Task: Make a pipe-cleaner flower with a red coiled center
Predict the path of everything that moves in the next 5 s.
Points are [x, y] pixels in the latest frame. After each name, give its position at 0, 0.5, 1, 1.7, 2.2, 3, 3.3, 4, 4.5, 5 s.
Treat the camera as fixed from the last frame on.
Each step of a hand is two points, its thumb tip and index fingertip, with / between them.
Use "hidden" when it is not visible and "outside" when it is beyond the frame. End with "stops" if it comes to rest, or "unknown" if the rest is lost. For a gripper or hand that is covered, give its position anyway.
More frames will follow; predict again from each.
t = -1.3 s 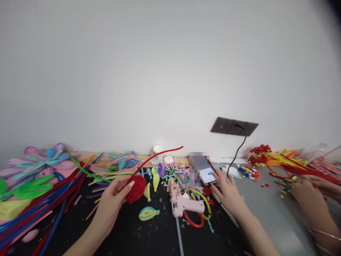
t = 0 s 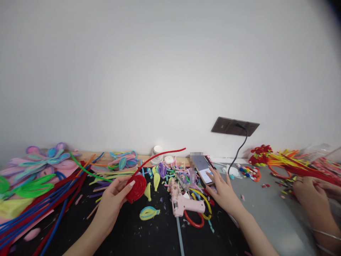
right hand: [208, 185]/[208, 167] [209, 184]/[209, 166] [208, 183]/[209, 166] [206, 180]/[208, 163] [206, 179]/[208, 162] [207, 175]/[208, 159] [206, 173]/[207, 159] [204, 171]/[203, 161] [203, 169]/[202, 158] [202, 168]/[202, 157]

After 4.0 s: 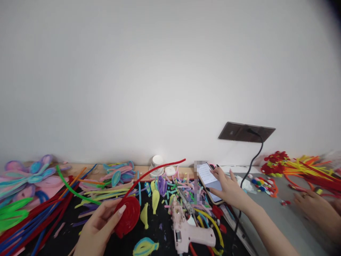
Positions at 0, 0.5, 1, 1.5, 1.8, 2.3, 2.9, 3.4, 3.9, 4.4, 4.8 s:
red coiled pipe cleaner: [127, 215] [128, 215] [128, 215] [128, 215] [128, 216] [128, 216] [128, 216] [127, 214] [130, 220] [139, 242] [133, 225]
left hand: [127, 207]/[124, 199] [127, 207]/[124, 200] [126, 207]/[124, 200] [126, 206]/[123, 199] [126, 207]/[123, 199] [126, 208]/[123, 200] [127, 208]/[124, 200] [126, 207]/[123, 199] [130, 212]/[128, 204] [138, 232]/[138, 223] [130, 218]/[128, 210]
right hand: [211, 187]/[210, 173] [210, 183]/[208, 169] [209, 183]/[208, 168] [209, 184]/[207, 170] [213, 187]/[211, 171] [209, 184]/[207, 169] [217, 193]/[214, 175] [218, 194]/[215, 174] [210, 197]/[205, 181] [163, 206]/[164, 204] [170, 210]/[171, 204]

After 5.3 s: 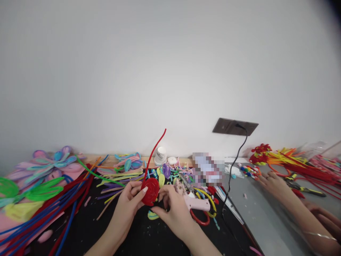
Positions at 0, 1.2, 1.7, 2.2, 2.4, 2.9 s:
right hand: [154, 209]/[158, 195] [159, 201]/[162, 203] [168, 189]/[166, 181] [159, 200]/[158, 202] [155, 202]/[156, 202] [157, 199]/[156, 202]

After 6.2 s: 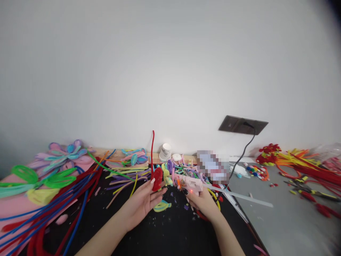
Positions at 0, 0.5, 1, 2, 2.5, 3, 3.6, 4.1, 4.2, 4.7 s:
red coiled pipe cleaner: [157, 179] [156, 177] [151, 171] [167, 164] [190, 163] [170, 170] [159, 177] stops
pink hot glue gun: [192, 184] [192, 184] [196, 179] [214, 176] [224, 174] [209, 178] [195, 187] [193, 188] [194, 188] [190, 189]
left hand: [156, 180]/[160, 179] [153, 178]/[156, 176] [152, 172]/[152, 168] [169, 167]/[170, 162] [191, 165]/[191, 162] [172, 172]/[169, 172] [161, 180]/[159, 177] [161, 181]/[157, 176] stops
right hand: [185, 191]/[183, 189] [186, 192]/[182, 188] [190, 186]/[189, 190] unknown

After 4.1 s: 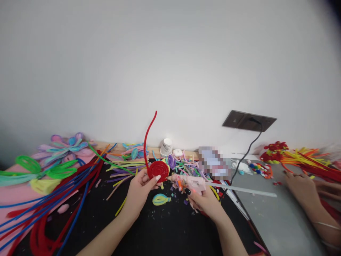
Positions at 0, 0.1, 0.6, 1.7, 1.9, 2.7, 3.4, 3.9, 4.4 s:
red coiled pipe cleaner: [158, 171] [158, 171] [157, 172] [157, 173] [157, 173] [158, 174] [164, 178] [159, 173] [162, 176]
pink hot glue gun: [194, 183] [194, 184] [190, 185] [191, 184] [191, 183] [195, 182] [203, 178] [195, 177] [195, 178]
left hand: [161, 175]/[157, 171] [161, 175]/[157, 169] [162, 176]/[157, 169] [162, 176]/[157, 171] [162, 176]/[157, 170] [162, 177]/[157, 171] [167, 181]/[165, 177] [162, 177]/[160, 174] [165, 180]/[164, 175]
right hand: [187, 190]/[188, 193] [187, 189]/[188, 193] [186, 193]/[179, 184] [185, 192]/[180, 188] [184, 191]/[181, 189] [188, 182]/[183, 190] [196, 176]/[190, 182] [198, 184]/[198, 173] [187, 184]/[186, 185]

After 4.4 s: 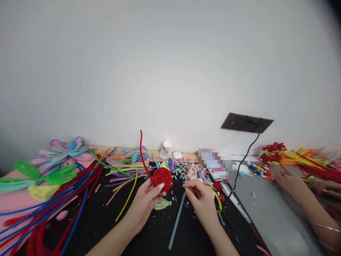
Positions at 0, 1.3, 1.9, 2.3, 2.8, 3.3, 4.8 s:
red coiled pipe cleaner: [163, 179] [165, 187] stops
left hand: [165, 184]/[164, 178] [169, 186]/[168, 182] [170, 188]/[169, 184] stops
right hand: [187, 187]/[186, 188] [180, 189]/[180, 190] stops

